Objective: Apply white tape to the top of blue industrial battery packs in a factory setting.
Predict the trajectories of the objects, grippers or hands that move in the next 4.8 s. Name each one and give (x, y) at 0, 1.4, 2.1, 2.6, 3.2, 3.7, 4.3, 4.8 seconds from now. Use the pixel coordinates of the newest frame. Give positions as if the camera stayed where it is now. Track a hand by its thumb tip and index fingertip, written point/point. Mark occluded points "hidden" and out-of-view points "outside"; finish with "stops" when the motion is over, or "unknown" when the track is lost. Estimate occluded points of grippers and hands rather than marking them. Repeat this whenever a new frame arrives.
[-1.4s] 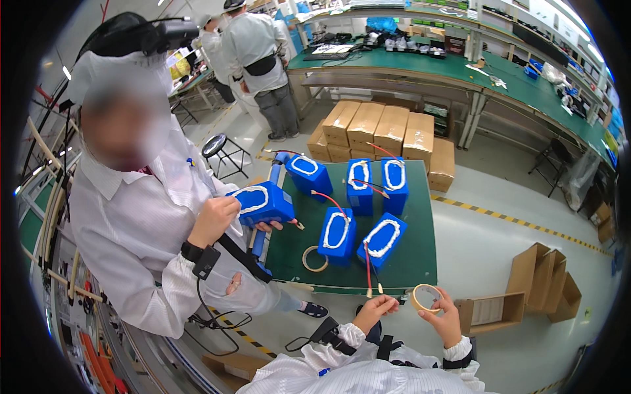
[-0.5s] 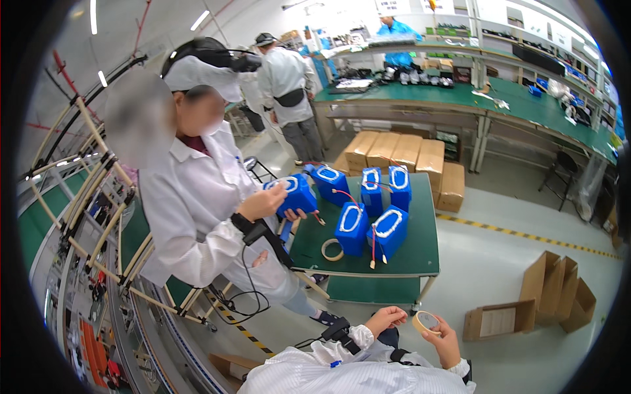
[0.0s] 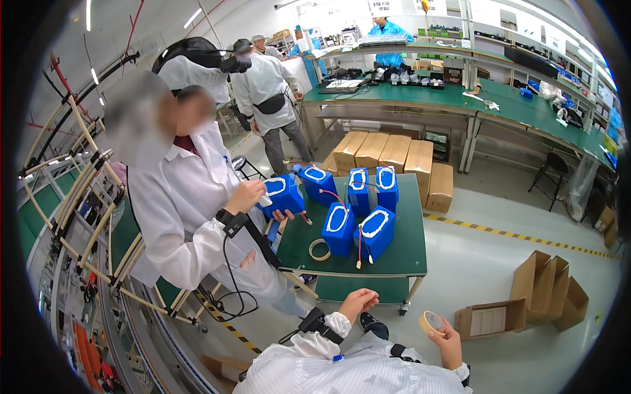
left hand: (373, 294)/(377, 298) (351, 266)/(348, 262) (359, 262)/(360, 260) (357, 259)/(360, 259) (356, 257)/(361, 259) (353, 256)/(360, 260) (353, 259)/(360, 258) (353, 247)/(358, 252)

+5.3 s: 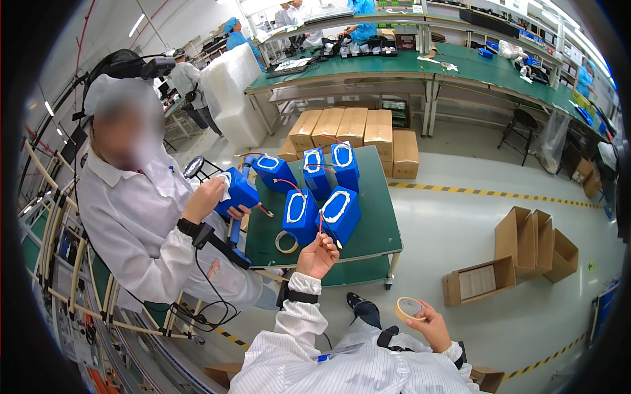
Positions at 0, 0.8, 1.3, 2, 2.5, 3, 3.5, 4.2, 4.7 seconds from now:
beige masking tape roll: (410, 309) (400, 304) (399, 222) (365, 167) (362, 167) (360, 173) (366, 176) (367, 184) (348, 202)
left hand: (316, 233)/(322, 236) (312, 240)/(317, 241) (302, 231)/(307, 235) (290, 232)/(297, 235) (298, 229)/(308, 232) (291, 236)/(308, 238) (302, 250)/(306, 251) (321, 273)/(322, 273) (229, 224)/(233, 217)
right hand: (407, 324)/(415, 322) (399, 315)/(405, 314) (407, 232)/(404, 239) (377, 165)/(379, 178) (373, 163)/(376, 174) (371, 166)/(375, 179) (376, 170)/(380, 182) (381, 179)/(382, 190) (360, 201)/(355, 212)

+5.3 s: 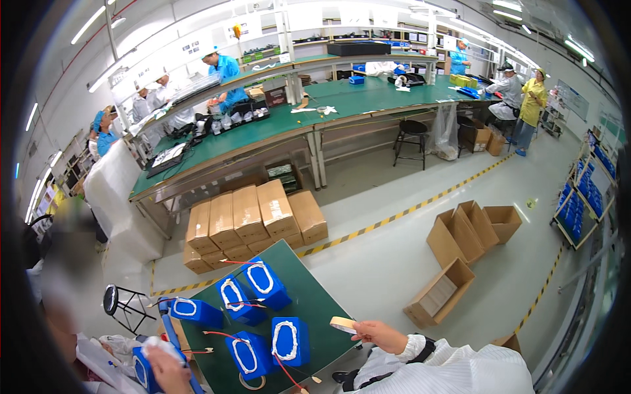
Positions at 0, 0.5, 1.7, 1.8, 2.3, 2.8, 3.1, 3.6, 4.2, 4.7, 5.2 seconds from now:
beige masking tape roll: (344, 325) (371, 306) (375, 303) (375, 303) (374, 304) (369, 305) (350, 287) (315, 302) (291, 316) (286, 339) (277, 387)
left hand: (280, 356)/(285, 354) (309, 375)/(310, 375) (317, 357)/(283, 355) (317, 354)/(279, 355) (316, 346)/(285, 353) (327, 347)/(292, 358) (328, 360)/(283, 359) (326, 352)/(282, 347) (327, 346)/(286, 344) (285, 366)/(276, 351) (274, 376)/(270, 366)
right hand: (356, 324)/(352, 335) (386, 299)/(386, 311) (387, 294)/(387, 305) (388, 295)/(387, 306) (386, 295)/(379, 305) (381, 296)/(373, 305) (362, 282)/(364, 292) (326, 318)/(331, 308) (306, 330)/(307, 319) (304, 353)/(301, 339) (286, 312)/(281, 309)

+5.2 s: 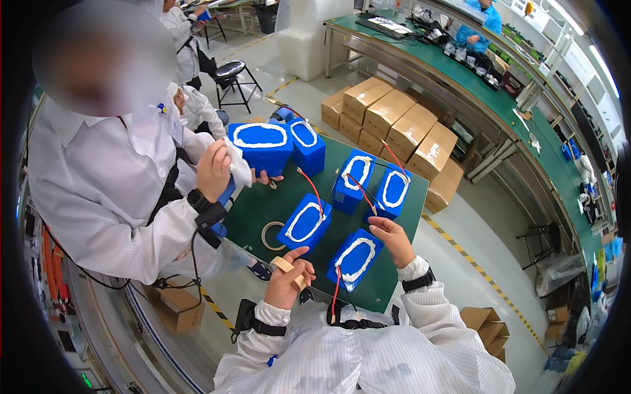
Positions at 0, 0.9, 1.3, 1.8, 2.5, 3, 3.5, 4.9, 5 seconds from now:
beige masking tape roll: (289, 273) (308, 285) (306, 282) (306, 282) (305, 283) (306, 283) hidden (305, 282) (306, 282)
left hand: (301, 264)/(307, 252) (338, 283)/(326, 268) stops
right hand: (371, 229)/(368, 221) (374, 236)/(368, 229) (375, 252)/(370, 246) (369, 263)/(371, 252) (361, 261)/(364, 249) (362, 261)/(364, 249) (361, 260)/(363, 251) (363, 275)/(360, 272) (364, 273)/(362, 269)

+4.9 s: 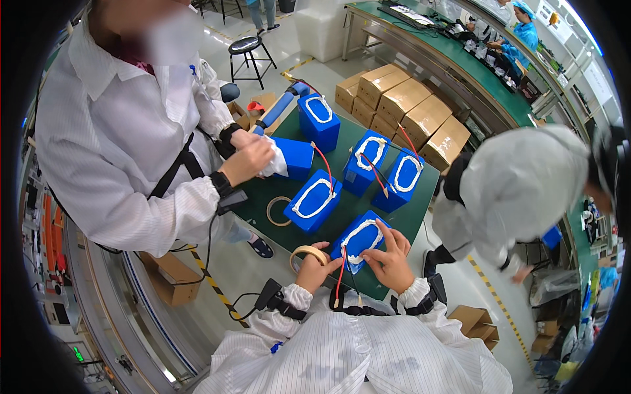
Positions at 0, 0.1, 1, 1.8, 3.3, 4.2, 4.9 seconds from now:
right hand: (369, 258)/(367, 255) (370, 256)/(368, 252) (370, 259)/(367, 255) (369, 258)/(367, 254) (381, 237)/(383, 240) (367, 251)/(370, 244) (368, 250)/(369, 244)

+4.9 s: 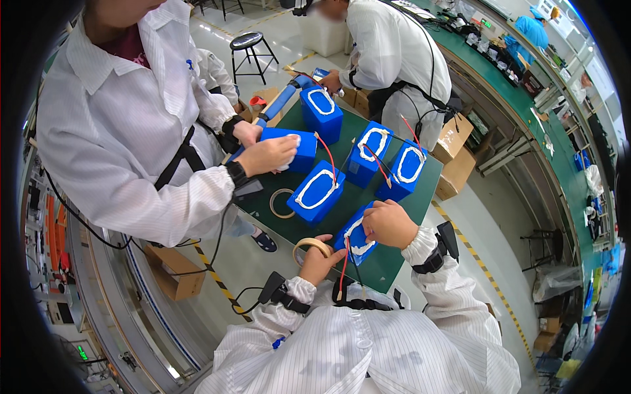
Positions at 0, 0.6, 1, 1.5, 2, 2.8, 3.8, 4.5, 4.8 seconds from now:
left hand: (345, 253)/(331, 239) (345, 251)/(332, 237) (342, 253)/(328, 238) (338, 251)/(327, 237) (332, 249)/(323, 236) stops
right hand: (371, 242)/(373, 236) (373, 233)/(373, 230) (356, 260)/(365, 254) (352, 254)/(358, 249) (354, 255)/(355, 247) (350, 255)/(353, 249) stops

